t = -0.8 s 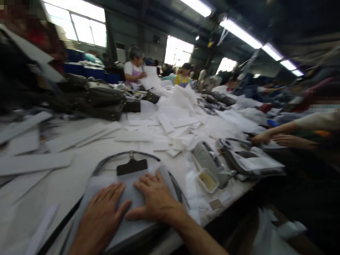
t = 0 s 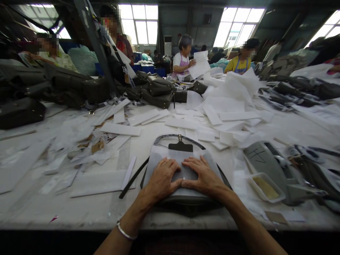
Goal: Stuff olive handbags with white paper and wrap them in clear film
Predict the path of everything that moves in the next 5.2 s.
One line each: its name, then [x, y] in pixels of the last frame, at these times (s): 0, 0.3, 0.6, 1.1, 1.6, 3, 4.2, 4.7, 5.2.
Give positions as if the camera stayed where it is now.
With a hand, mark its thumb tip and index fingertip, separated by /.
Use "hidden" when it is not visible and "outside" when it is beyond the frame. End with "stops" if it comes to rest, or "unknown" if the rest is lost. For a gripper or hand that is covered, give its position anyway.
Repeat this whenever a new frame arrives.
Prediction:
olive handbag with gold clasp: [182, 180] [182, 180] [182, 180] [182, 180] [183, 184] [187, 186] [182, 179] stops
left hand: [181, 180]/[181, 171] [181, 172]/[177, 160] [179, 171]/[174, 160] [176, 165]/[173, 162] [179, 167]/[173, 164] [191, 185]/[185, 171] [184, 183]/[181, 167] [182, 180]/[180, 164] [178, 172]/[178, 163]
right hand: [181, 184]/[181, 163] [180, 181]/[182, 160] [183, 186]/[185, 159] [187, 169]/[188, 160] [188, 161]/[193, 164] [188, 161]/[195, 161] [183, 183]/[185, 158] stops

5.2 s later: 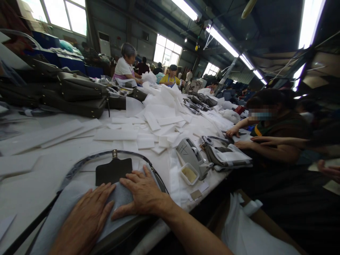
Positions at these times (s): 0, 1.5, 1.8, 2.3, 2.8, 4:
olive handbag with gold clasp: [109, 212] [109, 212] [109, 212] [109, 212] [109, 224] [109, 196]
white foam paper sheet: [107, 208] [107, 207] [109, 206] [116, 205] [115, 213] [112, 204]
left hand: [111, 204]/[113, 188] [110, 205]/[114, 191] [111, 205]/[114, 188] [113, 203]/[109, 184] [107, 218]/[101, 202] [113, 198]/[108, 191]
right hand: [111, 217]/[119, 180] [110, 218]/[118, 180] [112, 216]/[119, 179] [119, 197]/[120, 170] [124, 204]/[120, 195] [116, 200]/[119, 182]

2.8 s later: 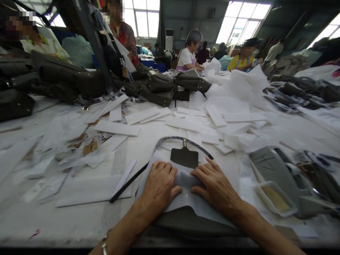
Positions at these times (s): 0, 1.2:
olive handbag with gold clasp: [187, 197] [185, 175]
white foam paper sheet: [186, 189] [184, 181]
left hand: [179, 189]/[176, 175] [184, 176]/[179, 168]
right hand: [193, 186]/[191, 177] [188, 179]/[188, 165]

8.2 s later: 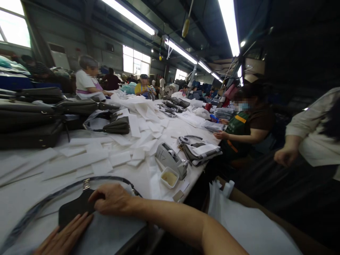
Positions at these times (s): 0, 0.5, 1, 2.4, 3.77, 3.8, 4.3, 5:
olive handbag with gold clasp: [90, 230] outside outside outside [89, 248] [90, 248] [88, 249] [89, 245]
white foam paper sheet: [98, 230] [90, 248] [88, 253] outside [84, 237] [85, 237] [82, 238] [86, 232]
right hand: [91, 207]/[83, 204] [85, 192]/[90, 182] [79, 212]/[75, 209] outside [92, 254]/outside [92, 254]/outside outside outside

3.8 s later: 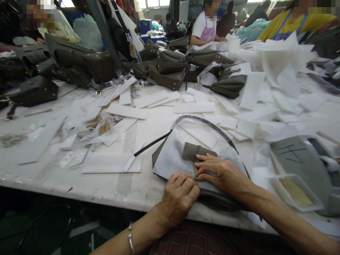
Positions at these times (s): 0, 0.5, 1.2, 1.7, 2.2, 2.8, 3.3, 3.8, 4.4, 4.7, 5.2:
olive handbag with gold clasp: [198, 171] [198, 171] [198, 169] [198, 173] [197, 173] [198, 169] [198, 165] [199, 161] [200, 159] stops
white foam paper sheet: [195, 161] [195, 161] [196, 159] [196, 163] [196, 164] [197, 159] [198, 158] [199, 155] stops
left hand: [196, 187]/[198, 187] [193, 189]/[200, 181] [196, 186]/[200, 179] [193, 188]/[200, 179] [194, 188]/[196, 186] [187, 176]/[196, 165] [175, 168]/[181, 162] [190, 168]/[196, 163] [182, 174]/[197, 171] [181, 177]/[199, 175] [192, 165]/[192, 159]
right hand: [198, 175]/[196, 176] [198, 175]/[191, 172] [196, 176]/[193, 173] [197, 170]/[194, 173] [194, 171]/[196, 175] [217, 194]/[209, 175] [227, 177]/[215, 166] [212, 171]/[207, 170] [220, 175]/[204, 165] [209, 181]/[203, 170] [193, 162]/[191, 147]

